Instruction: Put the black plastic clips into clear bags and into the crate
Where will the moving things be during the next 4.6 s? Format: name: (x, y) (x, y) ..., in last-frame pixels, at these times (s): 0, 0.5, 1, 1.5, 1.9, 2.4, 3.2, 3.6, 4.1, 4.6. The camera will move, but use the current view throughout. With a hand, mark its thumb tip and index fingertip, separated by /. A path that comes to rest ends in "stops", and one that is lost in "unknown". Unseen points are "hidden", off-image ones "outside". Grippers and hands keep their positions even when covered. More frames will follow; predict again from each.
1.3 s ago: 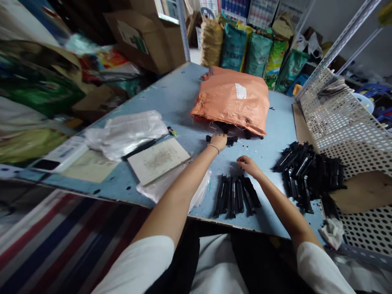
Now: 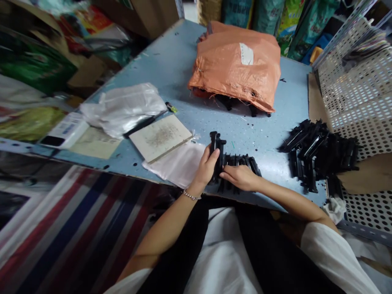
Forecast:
pair of black plastic clips: (217, 154) (220, 170) (220, 168) (219, 166) (219, 163) (219, 163) (219, 163) (219, 163) (219, 163) (222, 162)
pair of black plastic clips: hidden (256, 109) (228, 147) (216, 155) (207, 167) (223, 164) (194, 174) (195, 175) (190, 168) (155, 217)
small clear plastic bag: hidden hidden hidden hidden hidden hidden (189, 162) (189, 161) (192, 163) (155, 219)
left hand: (217, 150)/(218, 143) (220, 167)/(217, 155) (233, 147)/(234, 146) (220, 149)/(221, 150) (211, 159)/(210, 161) unknown
right hand: (220, 173)/(225, 175) (251, 111)/(256, 109) (238, 166)/(236, 156) (222, 173)/(225, 173) (242, 172)/(242, 161) (226, 186)/(226, 173) (201, 189)/(202, 179) (199, 189)/(201, 179) (202, 187)/(200, 174) (226, 172)/(230, 167)

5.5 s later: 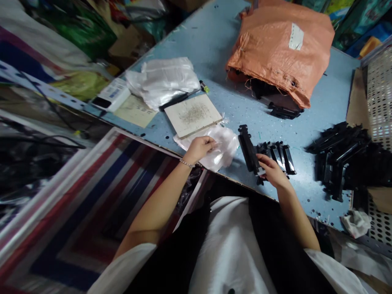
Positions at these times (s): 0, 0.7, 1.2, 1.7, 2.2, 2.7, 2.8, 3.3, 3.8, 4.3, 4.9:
pair of black plastic clips: (249, 151) (234, 155) (225, 162) (189, 184) hidden hidden hidden hidden hidden hidden hidden
pair of black plastic clips: (263, 152) (263, 152) (263, 152) (264, 162) (258, 162) (246, 156) (247, 157) (231, 155) (225, 168) hidden hidden
pair of black plastic clips: (276, 155) (276, 155) (276, 155) (276, 155) (276, 155) (276, 155) (276, 155) (276, 155) (276, 155) (272, 158) (230, 162)
small clear plastic bag: (222, 146) (229, 147) (224, 158) (190, 183) hidden hidden hidden hidden hidden hidden hidden
small clear plastic bag: hidden hidden hidden hidden (223, 146) (220, 147) (221, 146) (221, 144) (220, 162) hidden hidden
left hand: (218, 145)/(215, 147) (222, 170)/(233, 157) (220, 183)/(226, 170) (193, 186)/(194, 187) (222, 147)/(218, 149) (218, 144)/(215, 146) (217, 142)/(214, 144) (206, 144)/(216, 137) (222, 184)/(230, 170) (211, 165)/(213, 164) (211, 144)/(215, 142)
right hand: (252, 162)/(250, 160) (241, 169)/(237, 170) (232, 177)/(227, 168) (265, 177)/(270, 171) (262, 172)/(260, 166) (249, 172)/(248, 170) (251, 173)/(249, 171) (237, 166)/(229, 166) (241, 173)/(238, 171) (276, 170)/(279, 163) (238, 173)/(233, 173)

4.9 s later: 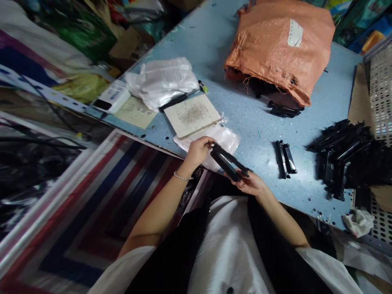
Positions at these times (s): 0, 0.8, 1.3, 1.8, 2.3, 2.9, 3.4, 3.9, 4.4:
pair of black plastic clips: (228, 163) (190, 184) hidden hidden hidden hidden hidden hidden hidden
pair of black plastic clips: (285, 158) (284, 157) (272, 155) (228, 162) (230, 159) (233, 149) (168, 187) (198, 188) hidden
pair of black plastic clips: (284, 111) (284, 111) (284, 111) (284, 111) (284, 111) (284, 111) (284, 111) (286, 110) (260, 137)
small clear plastic bag: (222, 145) (180, 177) hidden hidden hidden hidden hidden hidden hidden
small clear plastic bag: hidden hidden (221, 147) (220, 142) (222, 143) (235, 146) (176, 178) (197, 188) hidden
left hand: (211, 143)/(215, 142) (197, 189)/(200, 182) (219, 153)/(220, 154) (210, 145)/(212, 144) (214, 147)/(214, 139) (229, 176)/(243, 165) (181, 186)/(184, 176) (206, 181)/(200, 189) (264, 138)/(259, 132)
right hand: (237, 172)/(233, 173) (280, 165)/(279, 158) (277, 168)/(276, 165) (238, 173)/(235, 175) (239, 171)/(233, 172) (239, 163)/(238, 165) (242, 170)/(240, 165) (279, 125)/(280, 114) (262, 147)/(259, 143)

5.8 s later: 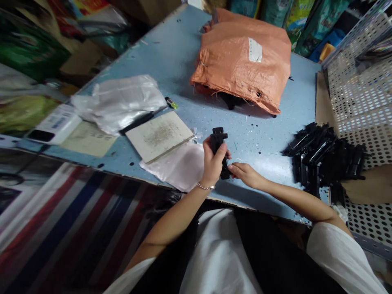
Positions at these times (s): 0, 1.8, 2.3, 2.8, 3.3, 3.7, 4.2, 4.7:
pair of black plastic clips: (220, 150) (260, 185) stops
pair of black plastic clips: hidden hidden (235, 111) (229, 155) (230, 168) (225, 155) (228, 175) (233, 176)
pair of black plastic clips: hidden hidden hidden (252, 127) (252, 127) (252, 127) (252, 127) (234, 171)
right hand: (230, 164)/(231, 177) (234, 132)/(233, 133) (237, 118)/(232, 116) (238, 172)/(233, 169) (233, 163)/(241, 154) (225, 182)/(232, 174) (249, 131)/(255, 126) (239, 152)/(242, 151)

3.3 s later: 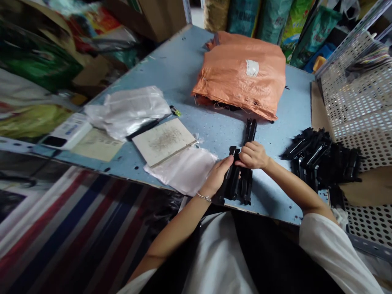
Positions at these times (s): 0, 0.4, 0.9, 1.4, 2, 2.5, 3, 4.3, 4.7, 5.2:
pair of black plastic clips: (230, 170) (224, 158) (228, 178) (232, 178) (238, 180) stops
pair of black plastic clips: (250, 131) (250, 131) (250, 131) (233, 171) (214, 162) (228, 176) stops
pair of black plastic clips: hidden hidden hidden hidden hidden hidden hidden (233, 167) (233, 181) (229, 166)
left hand: (235, 154)/(239, 165) (221, 143)/(225, 148) (230, 164)/(228, 154) (238, 159)/(238, 163) (217, 154)/(209, 147) (227, 166)/(225, 156) (225, 166)/(224, 157) (235, 167)/(236, 162) (238, 167)/(245, 176) (226, 152)/(236, 159)
right hand: (232, 165)/(240, 157) (225, 183)/(232, 176) (247, 135)/(253, 130) (238, 154)/(241, 154) (225, 165)/(226, 168) (267, 114)/(267, 111) (261, 106)/(266, 103) (237, 158)/(237, 154) (242, 171)/(242, 159) (230, 194)/(231, 183)

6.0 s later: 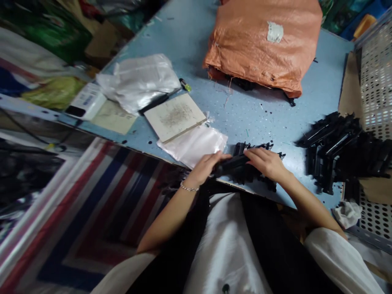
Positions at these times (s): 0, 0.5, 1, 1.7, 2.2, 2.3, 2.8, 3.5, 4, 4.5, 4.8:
pair of black plastic clips: (238, 161) (238, 161) (238, 161) (238, 161) (239, 160) (236, 155) (229, 157) (221, 158) (201, 158) (177, 186) hidden
pair of black plastic clips: (232, 164) (244, 150) (220, 167) (207, 158) (179, 186) (179, 184) hidden hidden hidden hidden hidden
small clear plastic bag: hidden (209, 146) (207, 145) (209, 155) (181, 184) (181, 183) hidden hidden hidden hidden hidden
small clear plastic bag: hidden hidden hidden hidden hidden hidden (203, 149) (202, 149) (198, 155) (178, 184) hidden
left hand: (223, 152)/(230, 161) (209, 151)/(206, 156) (195, 157)/(206, 155) (209, 194)/(219, 179) (183, 189)/(184, 189) (184, 180)/(185, 182) (203, 149)/(199, 150) (183, 157)/(194, 147) (211, 192)/(217, 176) (183, 189)/(183, 191) (206, 159)/(207, 159)
right hand: (248, 163)/(242, 155) (250, 159)/(247, 165) (224, 177)/(217, 178) (214, 180)/(209, 177) (242, 143)/(234, 142) (245, 142)/(237, 139) (234, 172)/(235, 173) (226, 173)/(220, 171) (212, 180)/(211, 178) (250, 171)/(255, 166) (244, 179)/(248, 164)

